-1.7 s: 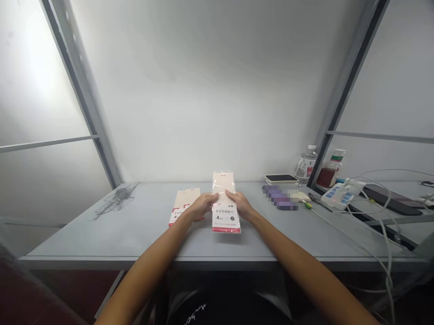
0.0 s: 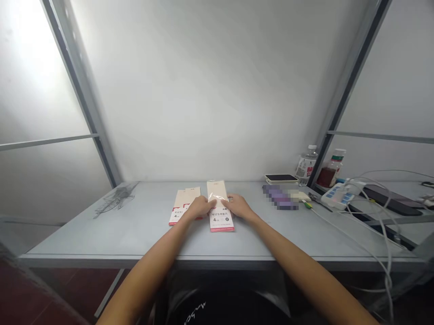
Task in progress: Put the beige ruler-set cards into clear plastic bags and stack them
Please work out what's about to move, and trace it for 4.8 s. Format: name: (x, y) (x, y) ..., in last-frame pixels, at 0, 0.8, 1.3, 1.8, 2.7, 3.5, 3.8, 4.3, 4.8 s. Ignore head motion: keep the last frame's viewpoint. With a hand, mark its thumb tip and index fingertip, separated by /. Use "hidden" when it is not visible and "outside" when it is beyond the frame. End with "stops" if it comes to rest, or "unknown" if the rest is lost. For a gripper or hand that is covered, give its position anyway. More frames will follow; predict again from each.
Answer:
beige ruler-set card in clear bag: (219, 205) (216, 215) stops
beige ruler-set card: (191, 198) (192, 204) (193, 199) (196, 185) (223, 190) (212, 188) (214, 188) (212, 186) (203, 180)
clear plastic bag: hidden (243, 209) (244, 204) (232, 196) (230, 206) (231, 196) (234, 199) (231, 201) (227, 203)
left hand: (217, 201)/(210, 210) (202, 206)/(189, 202) (198, 204)/(186, 195) (199, 185)/(195, 186) (219, 192)/(217, 194) (212, 188)/(212, 195) (213, 189)/(213, 192) (210, 186)/(210, 188) (201, 182)/(201, 187)
right hand: (222, 201)/(223, 203) (232, 204)/(244, 203) (234, 202)/(242, 200) (231, 191)/(234, 192) (226, 196)/(223, 192) (230, 188)/(232, 191) (226, 193)/(228, 192) (222, 199)/(222, 198) (221, 201)/(221, 201)

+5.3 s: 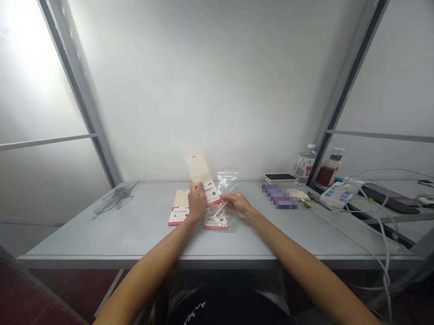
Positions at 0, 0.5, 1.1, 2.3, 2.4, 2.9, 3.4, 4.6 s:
beige ruler-set card: (202, 180) (197, 177) (214, 184) (217, 205) (218, 206) (218, 209) (217, 214) (218, 222)
clear plastic bag: (227, 200) (226, 196) (226, 201) (230, 205) (231, 206) (231, 210) (231, 211) (229, 221)
left hand: (202, 183)/(202, 189) (197, 181)/(197, 187) (211, 187)/(210, 193) (213, 191)/(214, 197) (214, 191)/(215, 198) (215, 196)/(217, 202) (213, 190)/(215, 194) (219, 198)/(218, 200)

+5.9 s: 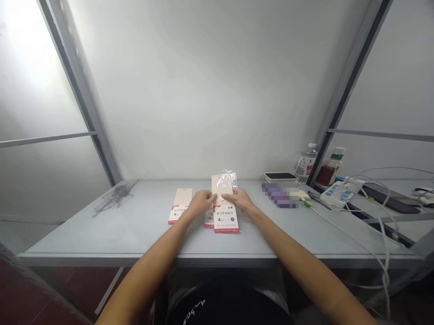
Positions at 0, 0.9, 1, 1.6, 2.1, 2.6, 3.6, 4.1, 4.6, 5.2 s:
beige ruler-set card: (224, 203) (226, 201) (226, 202) (226, 203) (226, 202) (226, 199) (224, 200) (221, 203) (223, 219) (223, 219)
clear plastic bag: (227, 201) (227, 201) (226, 202) (226, 202) (227, 202) (227, 200) (224, 200) (222, 202) (223, 220) (223, 220)
left hand: (216, 195)/(207, 202) (224, 195)/(219, 204) (224, 196)/(219, 205) (223, 195)/(220, 203) (222, 195)/(220, 203) (221, 194)/(220, 204) (220, 196)/(216, 201) (219, 203)/(209, 208) (204, 197)/(198, 196) (198, 203)/(188, 200)
right hand: (223, 196)/(224, 193) (223, 192)/(222, 192) (223, 190)/(221, 193) (224, 189)/(222, 195) (225, 189)/(222, 195) (226, 187)/(222, 191) (221, 197)/(217, 197) (222, 196)/(224, 196) (231, 195)/(235, 193) (238, 200)/(248, 200)

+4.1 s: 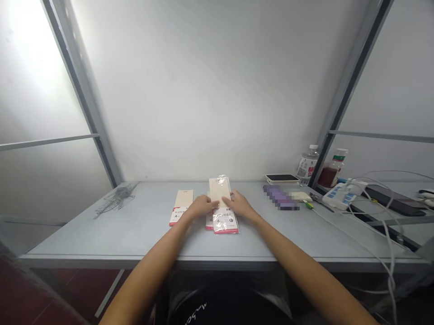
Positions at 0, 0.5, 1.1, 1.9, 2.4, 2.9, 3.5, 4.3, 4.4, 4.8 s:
beige ruler-set card: (222, 205) (224, 221) stops
beige ruler-set card: (182, 206) (182, 206) (188, 205) (195, 186) (221, 194) (214, 188) (210, 186) (214, 189) (211, 188) (203, 182)
clear plastic bag: (224, 204) (225, 222) stops
clear plastic bag: hidden hidden (248, 209) (238, 198) (231, 207) (233, 197) (230, 197) (233, 201) (232, 200) (228, 197)
left hand: (220, 205)/(211, 209) (205, 198)/(199, 198) (199, 205)/(189, 202) (194, 185)/(185, 178) (220, 191)/(219, 191) (212, 187)/(209, 188) (209, 183)/(206, 186) (213, 186)/(211, 187) (210, 185)/(209, 187) (198, 180)/(199, 184)
right hand: (223, 198)/(225, 197) (232, 197)/(237, 195) (240, 202)/(249, 202) (235, 191)/(238, 196) (225, 199)/(225, 202) (228, 189)/(227, 194) (224, 197)/(225, 198) (225, 196)/(226, 198) (225, 196)/(225, 198) (223, 198)/(223, 200)

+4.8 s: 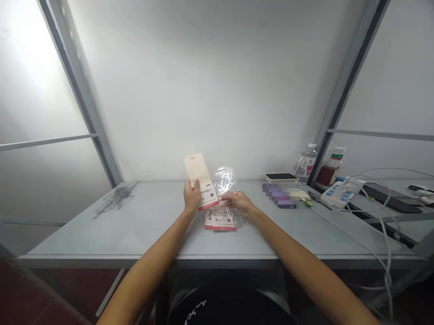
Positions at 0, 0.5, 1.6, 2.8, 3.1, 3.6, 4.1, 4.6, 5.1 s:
beige ruler-set card: (201, 181) (208, 184) (218, 188) (215, 202) (218, 205) (216, 207) (216, 208) (212, 210) (216, 213)
clear plastic bag: (227, 196) (228, 194) (232, 190) (228, 195) (229, 198) (229, 202) (230, 203) (229, 206) (233, 209)
left hand: (197, 179)/(198, 183) (210, 185)/(205, 186) (216, 188)/(214, 196) (205, 182)/(208, 187) (209, 185)/(211, 189) (211, 189)/(209, 188) (207, 186)/(209, 187) (205, 185)/(206, 188) (212, 190)/(212, 191)

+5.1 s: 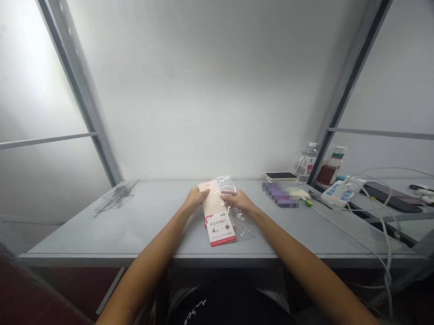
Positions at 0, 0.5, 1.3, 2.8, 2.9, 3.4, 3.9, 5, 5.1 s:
beige ruler-set card: (216, 212) (218, 215) (221, 203) (219, 193) (219, 193) (224, 194) stops
clear plastic bag: (233, 209) (231, 211) (232, 207) (227, 204) (227, 203) (229, 203) (226, 196) stops
left hand: (212, 189)/(212, 190) (215, 192)/(214, 194) (219, 196)/(217, 203) (221, 195)/(220, 196) (220, 194)/(219, 193) (217, 191)/(216, 196) (218, 194)/(212, 203) (220, 191)/(221, 195) (218, 189)/(220, 195)
right hand: (221, 197)/(220, 194) (221, 202)/(222, 204) (227, 190)/(227, 193) (223, 191)/(222, 192) (223, 192)/(222, 192) (226, 192)/(223, 192) (223, 195)/(223, 195) (224, 192)/(221, 195) (224, 191)/(221, 195)

